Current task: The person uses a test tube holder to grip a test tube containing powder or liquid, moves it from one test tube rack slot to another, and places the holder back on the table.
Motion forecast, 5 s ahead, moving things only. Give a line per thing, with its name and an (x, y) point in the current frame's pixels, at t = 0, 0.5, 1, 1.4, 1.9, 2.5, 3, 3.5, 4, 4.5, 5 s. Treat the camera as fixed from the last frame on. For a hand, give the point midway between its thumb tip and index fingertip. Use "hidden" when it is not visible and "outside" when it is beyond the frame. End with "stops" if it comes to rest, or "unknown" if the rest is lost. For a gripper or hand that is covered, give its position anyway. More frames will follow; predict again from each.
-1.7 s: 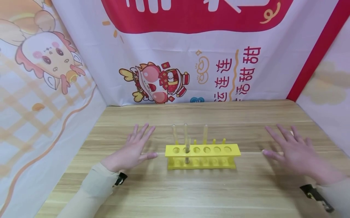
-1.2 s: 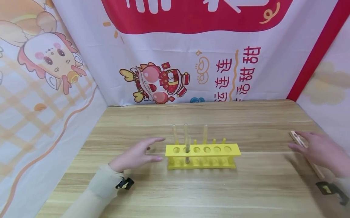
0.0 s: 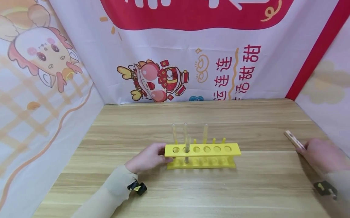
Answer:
wooden test tube holder: (301, 148) (291, 126) (265, 140) (254, 153) (246, 157) (226, 144) (208, 135) (203, 135) (200, 136) (200, 136) (200, 141)
right hand: (298, 153) (289, 133) (269, 147) (260, 158) (252, 161) (234, 150) (218, 140) (211, 139) (208, 140) (208, 140) (207, 144)

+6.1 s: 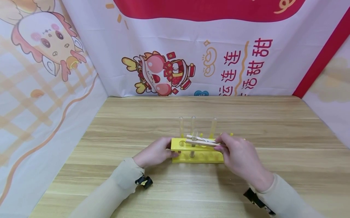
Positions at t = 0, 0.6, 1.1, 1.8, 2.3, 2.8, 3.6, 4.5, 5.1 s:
wooden test tube holder: (207, 142) (207, 140) (212, 131) (222, 120) (224, 122) (223, 125) (220, 130) (217, 136) (216, 140)
glass test tube with dark powder: (194, 143) (194, 141) (198, 132) (207, 120) (209, 123) (208, 127) (206, 133) (204, 139) (204, 143)
right hand: (212, 145) (213, 144) (219, 135) (232, 126) (233, 128) (231, 131) (227, 135) (222, 140) (221, 143)

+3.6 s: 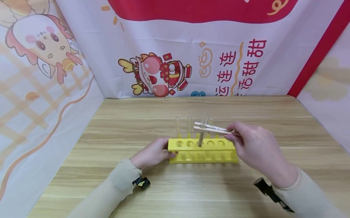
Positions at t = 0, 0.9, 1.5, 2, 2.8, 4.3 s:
wooden test tube holder: (215, 130) (213, 136) (212, 140) (212, 140) (213, 137) (251, 108)
glass test tube with dark powder: (202, 133) (200, 139) (200, 143) stops
right hand: (223, 134) (218, 140) (217, 143) (218, 143) (220, 141) (254, 114)

